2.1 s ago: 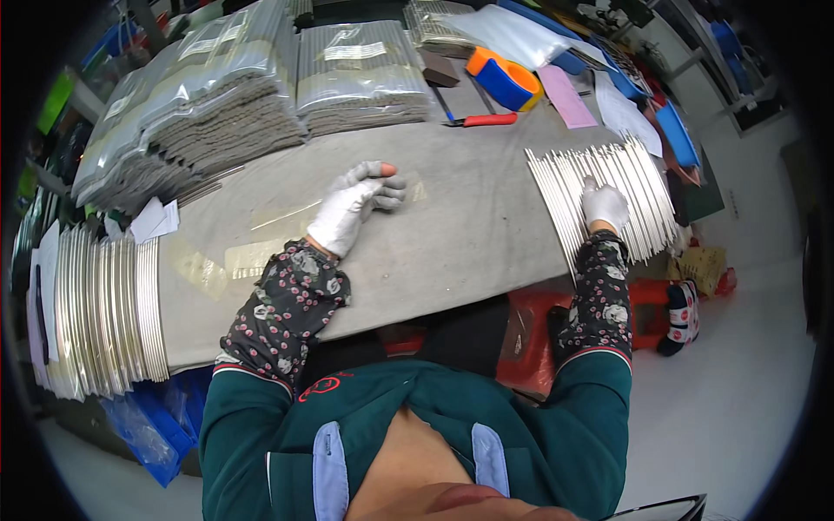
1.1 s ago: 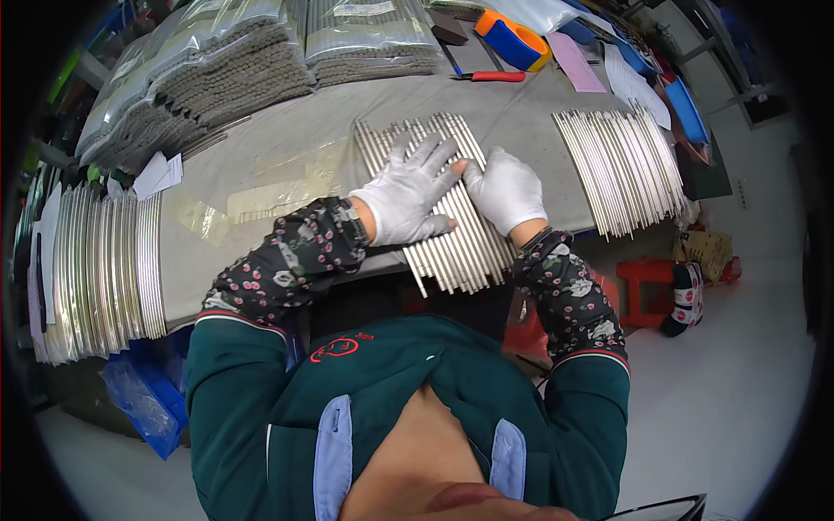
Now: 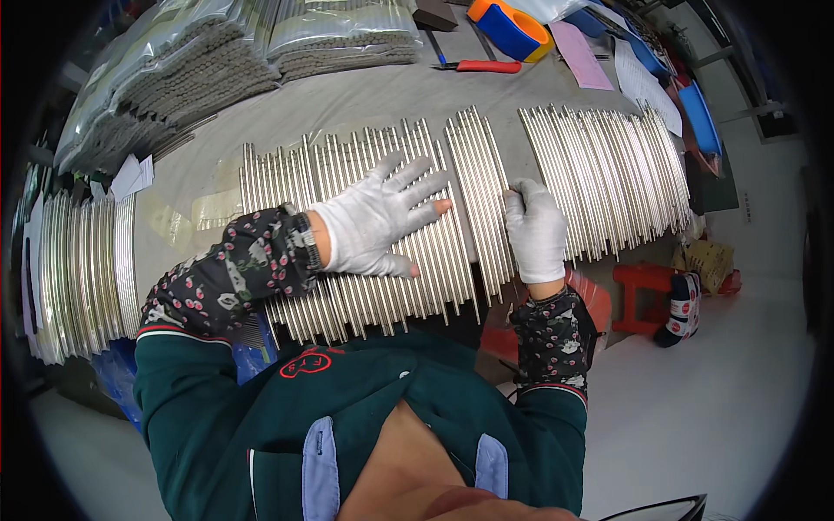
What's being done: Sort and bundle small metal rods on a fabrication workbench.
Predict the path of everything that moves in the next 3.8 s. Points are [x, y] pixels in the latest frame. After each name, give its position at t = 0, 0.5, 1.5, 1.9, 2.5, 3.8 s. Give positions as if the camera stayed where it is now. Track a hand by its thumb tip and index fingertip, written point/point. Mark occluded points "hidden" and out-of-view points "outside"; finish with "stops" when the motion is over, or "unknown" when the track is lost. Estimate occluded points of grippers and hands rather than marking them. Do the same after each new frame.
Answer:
batch of shiny metal rods: [378, 224] [421, 229] [436, 243] [447, 231] [450, 244] [453, 232]
left hand: [415, 278]/[442, 198] [494, 159]/[508, 113] [498, 186]/[521, 156] [523, 179]/[545, 156] [509, 189]/[528, 156] [501, 198]/[523, 166]
right hand: [508, 193]/[515, 186] [539, 206]/[539, 194] [554, 313]/[549, 293] [528, 307]/[520, 310] [479, 342]/[481, 335] [539, 291]/[550, 278]

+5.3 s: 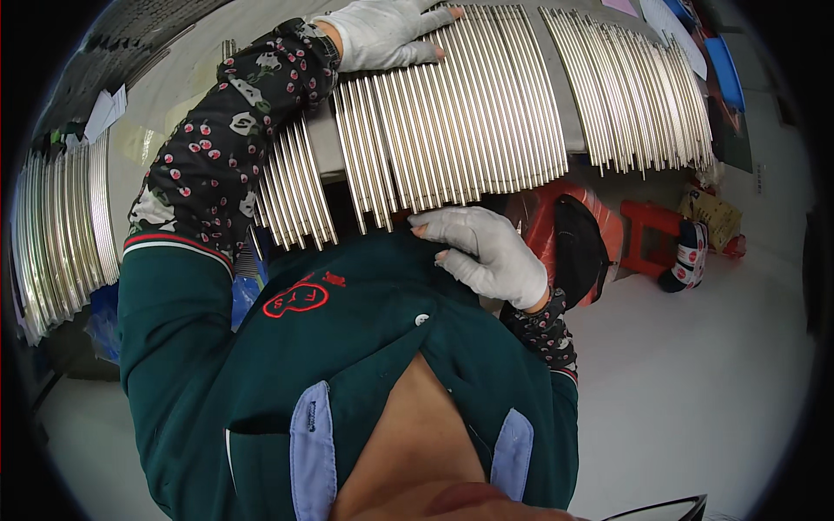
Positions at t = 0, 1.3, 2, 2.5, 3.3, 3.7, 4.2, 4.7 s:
batch of shiny metal rods: [410, 117] [326, 112] [249, 128] [250, 107] [296, 92] [280, 102] [262, 101] [255, 113]
left hand: [432, 55]/[448, 8] [298, 56]/outside [243, 55]/[253, 7] [215, 64]/[222, 14] [253, 77]/[271, 14] [224, 115]/[246, 45] [195, 125]/[209, 53] [205, 157]/[217, 88]
right hand: [441, 260]/[421, 230] [311, 322]/[284, 299] [226, 324]/[193, 289] [236, 299]/[200, 251] [257, 291]/[229, 250] [247, 294]/[225, 253] [255, 284]/[220, 236] [277, 169]/[249, 94]

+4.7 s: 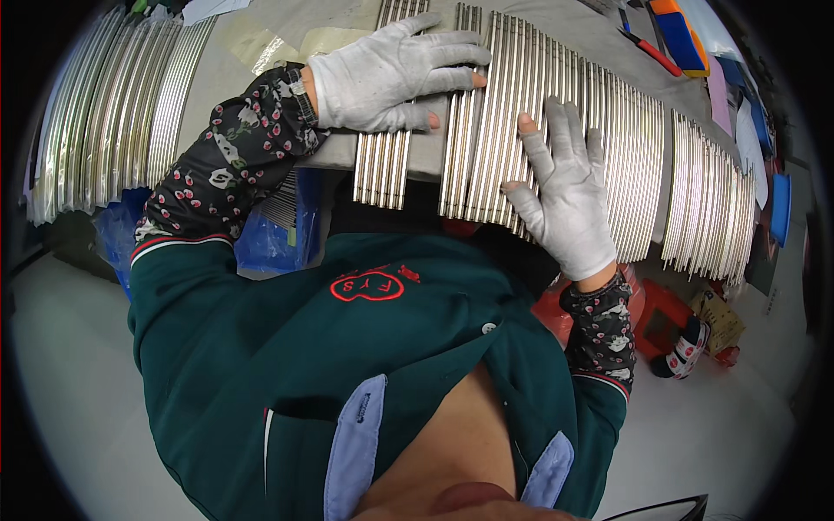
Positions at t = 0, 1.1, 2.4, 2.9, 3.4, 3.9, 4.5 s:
batch of shiny metal rods: [519, 128] [543, 85] [504, 86] [545, 93] [554, 113] [548, 111] [575, 135]
left hand: [439, 127]/[482, 74] [459, 223]/[511, 131] [426, 238]/[483, 134] [460, 225]/[511, 139] [482, 239]/[534, 157] [564, 254]/[607, 179] [589, 236]/[616, 172]
right hand: [505, 182]/[524, 110] [493, 224]/[523, 104] [634, 190]/[675, 153] [563, 217]/[606, 116] [598, 222]/[651, 154] [569, 251]/[609, 173] [648, 249]/[622, 253]

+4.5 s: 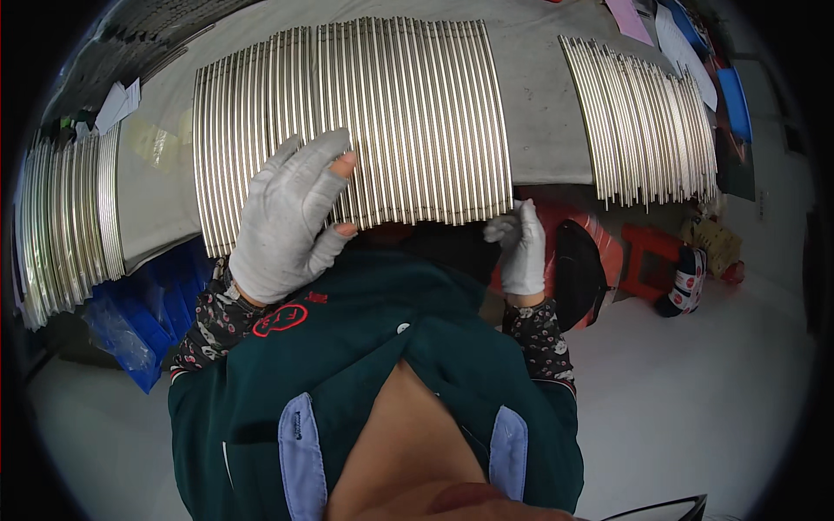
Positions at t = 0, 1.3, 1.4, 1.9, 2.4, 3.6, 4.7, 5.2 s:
batch of shiny metal rods: [352, 125] [313, 111] [322, 106] [363, 98] [386, 100] [433, 127] [414, 133] [389, 133]
left hand: [362, 227]/[358, 147] [285, 224]/[297, 131] [295, 206]/[318, 111] [401, 140]/[449, 70] [447, 134]/[495, 68] [537, 89]/[561, 58] [537, 88]/[556, 60] [533, 82]/[554, 52]
right hand: [535, 199]/[507, 214] [552, 223]/[560, 218] [565, 232]/[574, 230] [514, 180]/[534, 150] [503, 225]/[552, 162] [539, 214]/[578, 198] [487, 245]/[481, 230] [454, 259]/[445, 241]

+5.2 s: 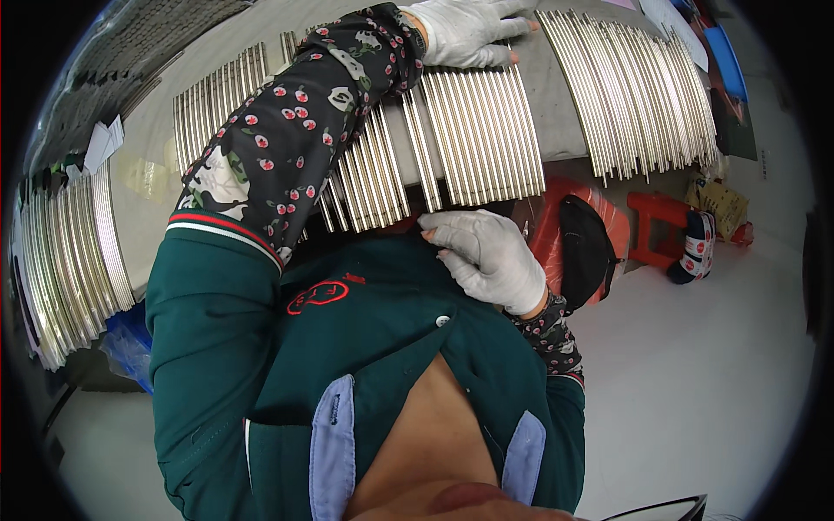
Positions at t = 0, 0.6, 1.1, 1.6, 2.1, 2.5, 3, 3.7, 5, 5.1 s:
batch of shiny metal rods: [365, 130] [313, 143] [310, 140] [306, 144] [255, 158] [286, 151] [253, 158] [233, 169] [198, 149] [194, 152]
left hand: [509, 57]/[527, 23] [342, 90]/[370, 33] [371, 82]/[400, 27] [370, 77]/[397, 23] [195, 168]/[197, 103] [284, 124]/[294, 61] [202, 143]/[203, 80] [230, 167]/[238, 111] [198, 302]/[178, 248] [193, 301]/[172, 249]
right hand: [446, 253]/[433, 236] [364, 284]/[350, 271] [359, 267]/[334, 246] [354, 273]/[334, 250] [325, 298]/[303, 280] [287, 319]/[266, 304] [261, 321]/[231, 308] [247, 317]/[216, 296] [242, 298]/[201, 251] [233, 297]/[194, 252]

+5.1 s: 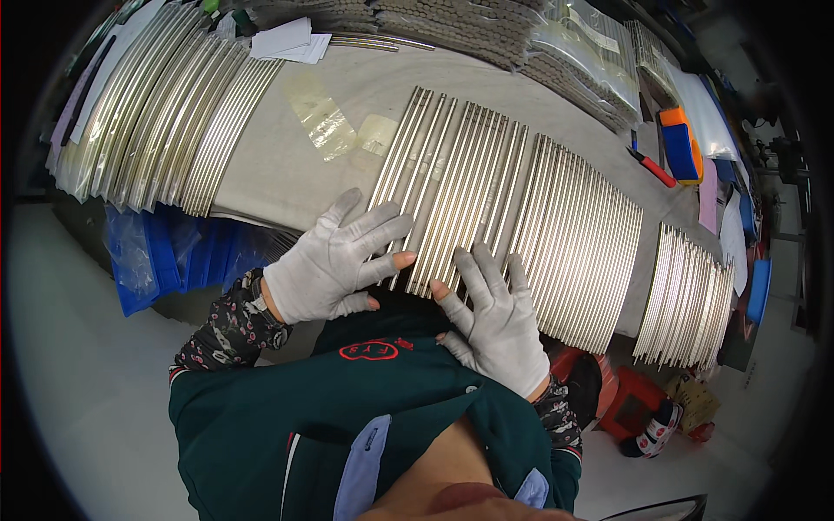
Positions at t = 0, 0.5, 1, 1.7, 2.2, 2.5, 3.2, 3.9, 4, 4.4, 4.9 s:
batch of shiny metal rods: [503, 211] [493, 212] [517, 220] [540, 231] [549, 239] [554, 246] [571, 253] [577, 259] [578, 258] [576, 253] [576, 249]
left hand: [376, 308]/[410, 257] [374, 306]/[383, 235] [417, 323]/[455, 262] [410, 238]/[402, 162] [430, 229]/[415, 161] [431, 230]/[416, 166] [444, 236]/[426, 172] [456, 246]/[433, 174] [458, 243]/[434, 173] [481, 252]/[455, 174] [477, 252]/[456, 173]
right hand: [442, 339]/[437, 281] [406, 330]/[389, 276] [485, 333]/[509, 264] [541, 328]/[587, 271] [511, 340]/[541, 277] [510, 362]/[525, 309] [539, 351]/[587, 294] [588, 342]/[631, 297] [583, 346]/[625, 299] [656, 325]/[686, 316] [657, 331]/[683, 322]

